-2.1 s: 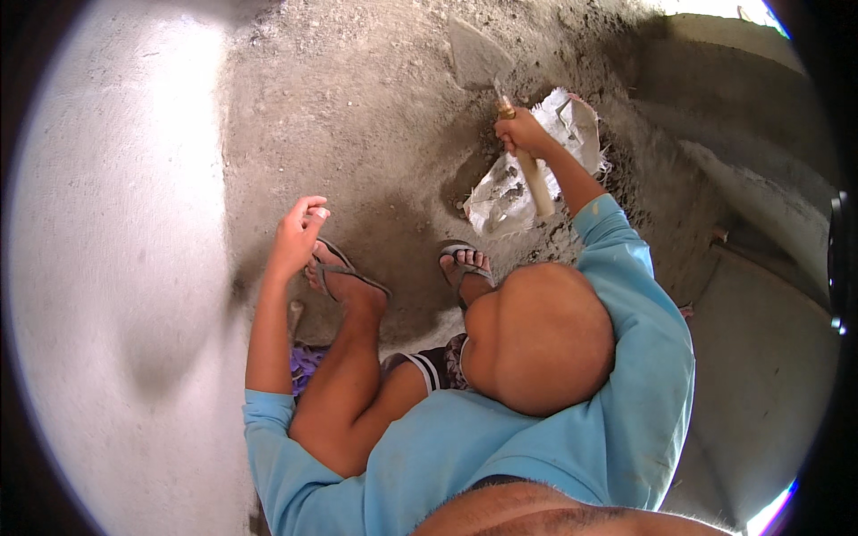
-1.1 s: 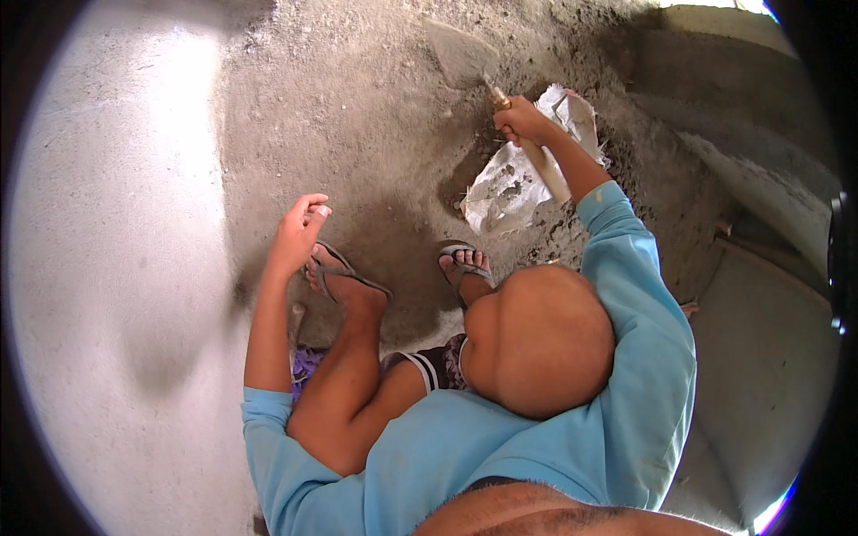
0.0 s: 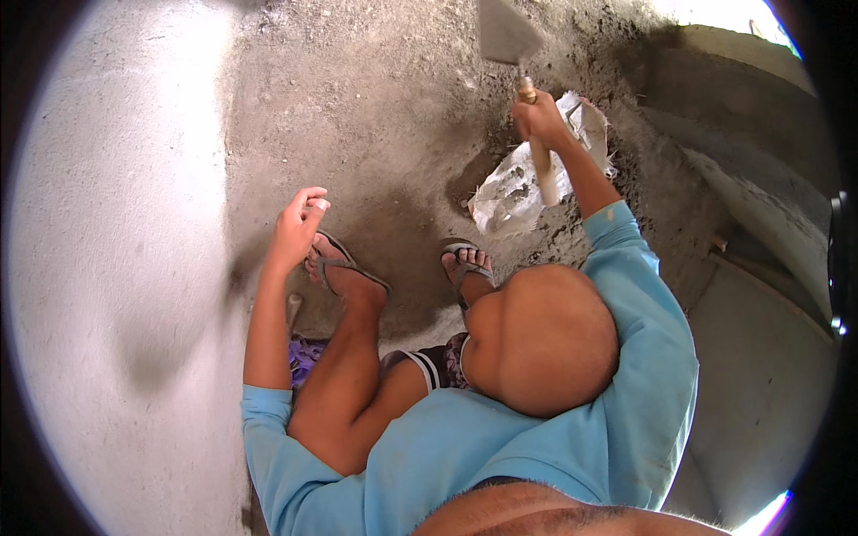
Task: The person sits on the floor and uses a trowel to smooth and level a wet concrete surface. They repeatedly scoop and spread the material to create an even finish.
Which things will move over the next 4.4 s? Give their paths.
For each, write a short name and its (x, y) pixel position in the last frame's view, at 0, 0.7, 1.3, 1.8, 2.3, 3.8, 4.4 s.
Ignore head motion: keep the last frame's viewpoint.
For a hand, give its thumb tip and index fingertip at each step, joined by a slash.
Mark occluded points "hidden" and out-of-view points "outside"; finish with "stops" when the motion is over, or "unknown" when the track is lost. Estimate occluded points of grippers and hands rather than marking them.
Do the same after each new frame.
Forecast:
wooden-handled metal trowel: (526, 88) (534, 89) (496, 64) (512, 47) (507, 57) (516, 48) (510, 54)
right hand: (512, 113)/(518, 115) (511, 118)/(516, 120) (488, 79)/(492, 82) (498, 70)/(504, 75) (503, 69)/(510, 74) (500, 70)/(505, 76) (508, 78)/(514, 79)

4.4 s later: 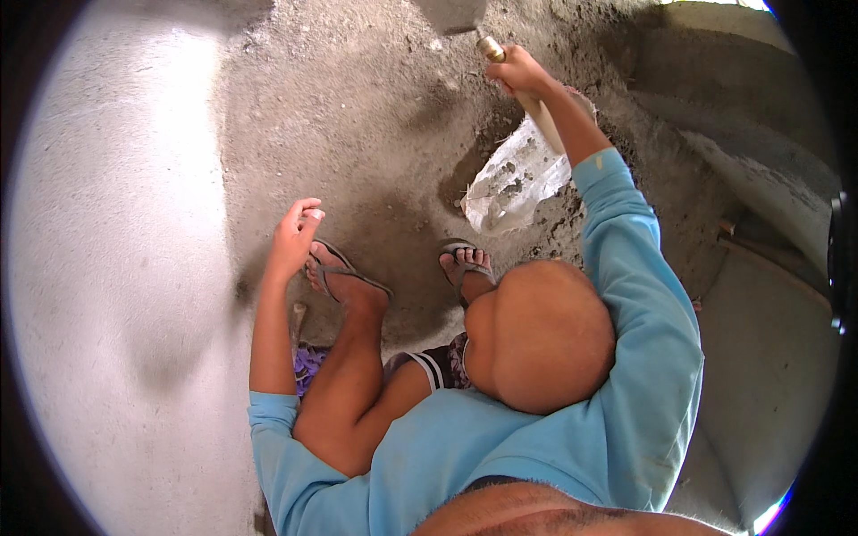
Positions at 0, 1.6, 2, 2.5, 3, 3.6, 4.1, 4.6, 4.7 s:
wooden-handled metal trowel: (491, 50) (493, 103) (495, 98) (505, 83) (513, 85) (494, 114) (450, 168) (482, 207) (443, 252)
left hand: (318, 213)/(317, 203) (326, 205)/(325, 194) (324, 202)/(324, 193) (325, 197)/(323, 188) (325, 198)/(324, 189) (319, 206)/(320, 198) (308, 201)/(308, 195) (289, 226)/(285, 215) (301, 218)/(295, 206)
right hand: (491, 74)/(498, 75) (488, 121)/(493, 123) (489, 119)/(492, 120) (492, 102)/(495, 108) (488, 110)/(492, 115) (474, 139)/(478, 140) (448, 181)/(452, 184) (486, 227)/(489, 235) (449, 266)/(457, 269)

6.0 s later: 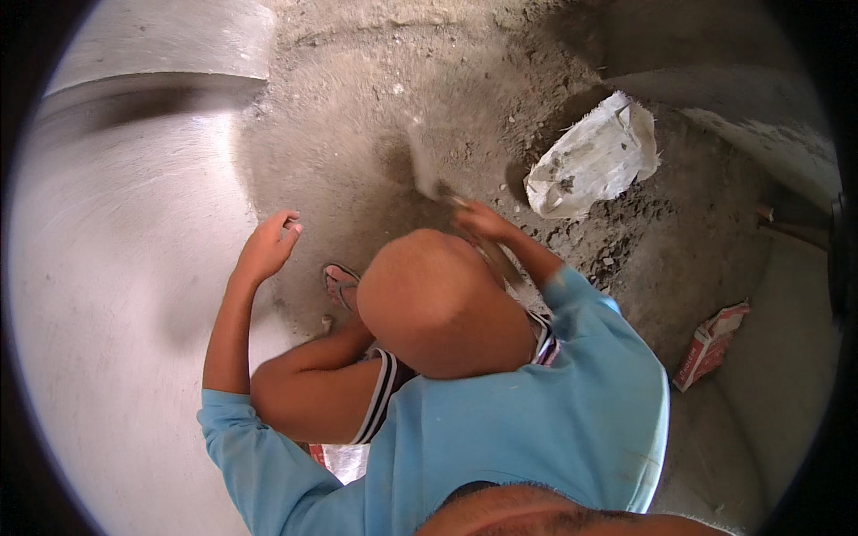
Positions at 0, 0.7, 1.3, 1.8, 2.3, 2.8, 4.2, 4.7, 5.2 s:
wooden-handled metal trowel: (456, 201) (416, 118) (491, 111) outside outside outside outside outside outside
left hand: (299, 226)/(296, 217) (278, 184)/(277, 169) (438, 146)/(436, 132) outside outside outside outside outside outside
right hand: (458, 217)/(460, 224) (406, 118)/(415, 125) (482, 110)/(479, 120) (572, 116)/(572, 118) (584, 377)/(589, 375) (547, 390)/(543, 389) (547, 377)/(541, 377) (541, 378)/(533, 379) (558, 361)/(550, 360)

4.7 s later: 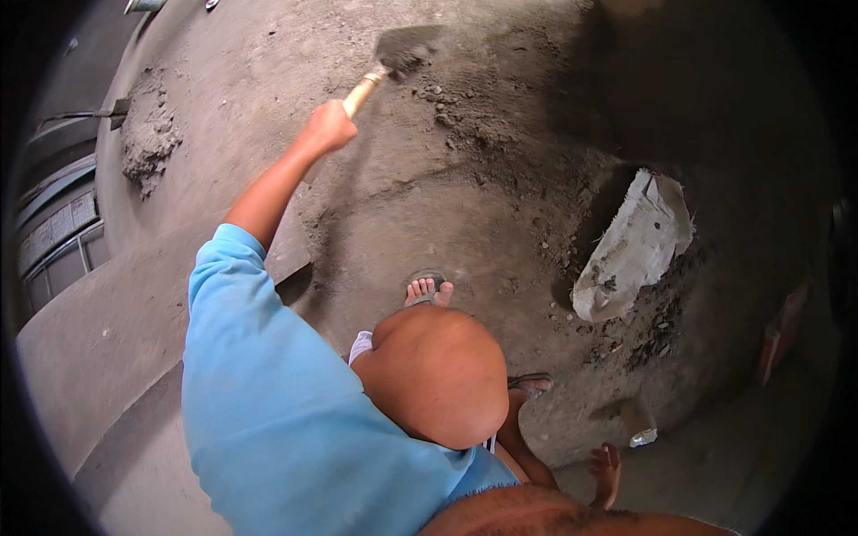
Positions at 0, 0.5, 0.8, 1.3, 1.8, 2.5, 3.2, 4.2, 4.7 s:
wooden-handled metal trowel: (371, 80) (353, 116) (305, 113) (455, 196) (346, 80) (384, 107) (471, 37) (509, 86) (539, 177)
left hand: (345, 124)/(341, 120) (342, 173)/(338, 166) (310, 163)/(303, 165) (413, 239)/(414, 233) (351, 131)/(347, 134) (362, 156)/(356, 149) (438, 76)/(430, 74) (467, 126)/(460, 119) (487, 203)/(484, 191)
right hand: (608, 447)/(604, 444) (618, 435)/(614, 431) (610, 439)/(605, 436) (623, 429)/(617, 423) (607, 440)/(601, 435) (598, 444)/(592, 440) (590, 452)/(585, 447) (588, 451)/(582, 444) (594, 447)/(588, 440)

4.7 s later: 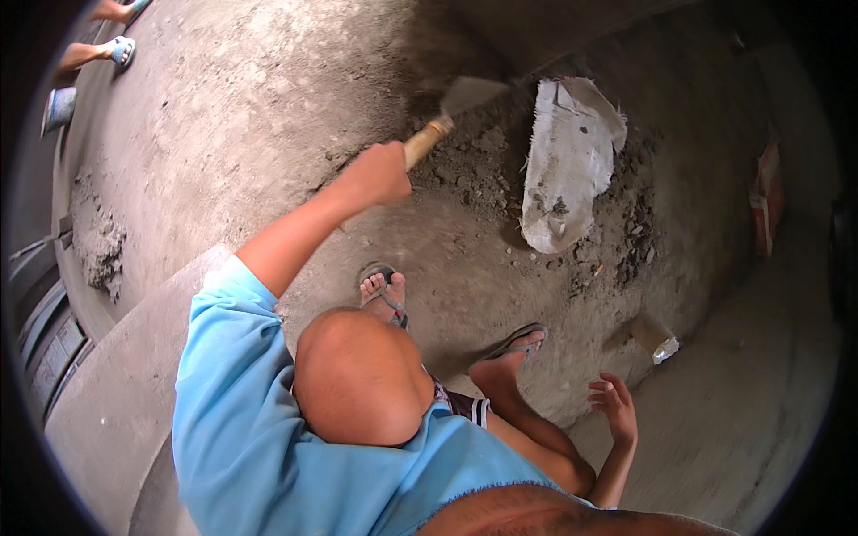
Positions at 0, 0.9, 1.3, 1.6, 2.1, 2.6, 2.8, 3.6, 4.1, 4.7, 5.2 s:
wooden-handled metal trowel: (436, 129) (373, 149) (294, 189) (361, 213) (346, 195) (311, 116) (326, 112) (357, 173) (496, 232) (522, 226) (449, 259)
left hand: (392, 173)/(388, 164) (335, 199)/(333, 191) (311, 246)/(306, 244) (339, 271)/(335, 263) (331, 253)/(326, 249) (301, 171)/(292, 161) (305, 172)/(299, 164) (308, 238)/(299, 220) (473, 303)/(446, 268) (494, 298)/(460, 278) (476, 316)/(446, 290)
right hand: (610, 382)/(602, 376) (614, 381)/(605, 374) (608, 385)/(600, 380) (616, 375)/(607, 370) (621, 368)/(612, 362) (613, 358)/(609, 353) (620, 353)/(620, 347) (415, 240)/(403, 229) (474, 219)/(453, 230) (505, 224)/(505, 224) (441, 259)/(441, 276)

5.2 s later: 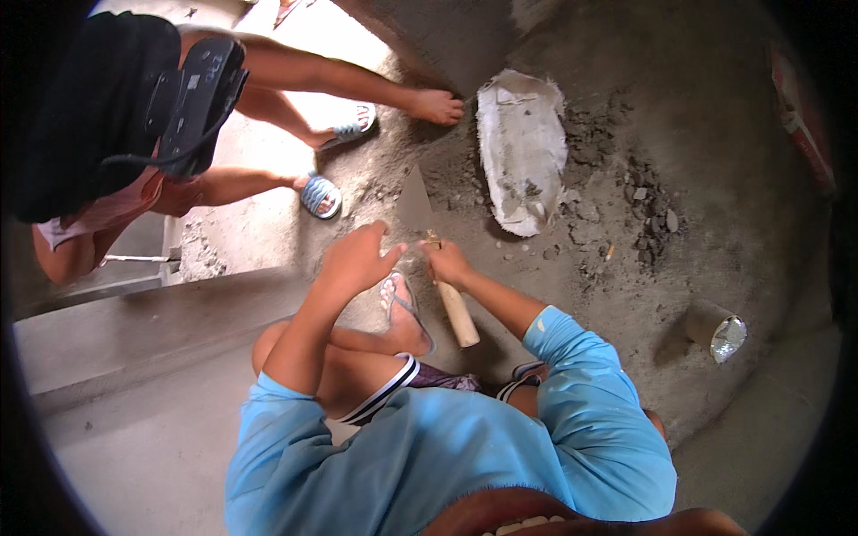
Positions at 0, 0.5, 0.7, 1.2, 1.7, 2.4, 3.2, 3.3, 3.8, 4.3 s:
wooden-handled metal trowel: (432, 243) (382, 248) (388, 238) (469, 212) (399, 232) (464, 184) (426, 197) (431, 196) (416, 191) (402, 190)
left hand: (404, 247)/(385, 233) (429, 281)/(417, 254) (413, 301)/(401, 277) (407, 301)/(391, 283) (408, 287)/(398, 257) (397, 304)/(390, 274) stops
right hand: (423, 241)/(428, 259) (378, 258)/(384, 251) (384, 240)/(388, 249) (461, 208)/(459, 220) (398, 239)/(401, 249) (462, 179)/(459, 191) (425, 197)/(424, 208) (431, 193)/(431, 204) (413, 187)/(412, 197) (398, 188)/(397, 199)

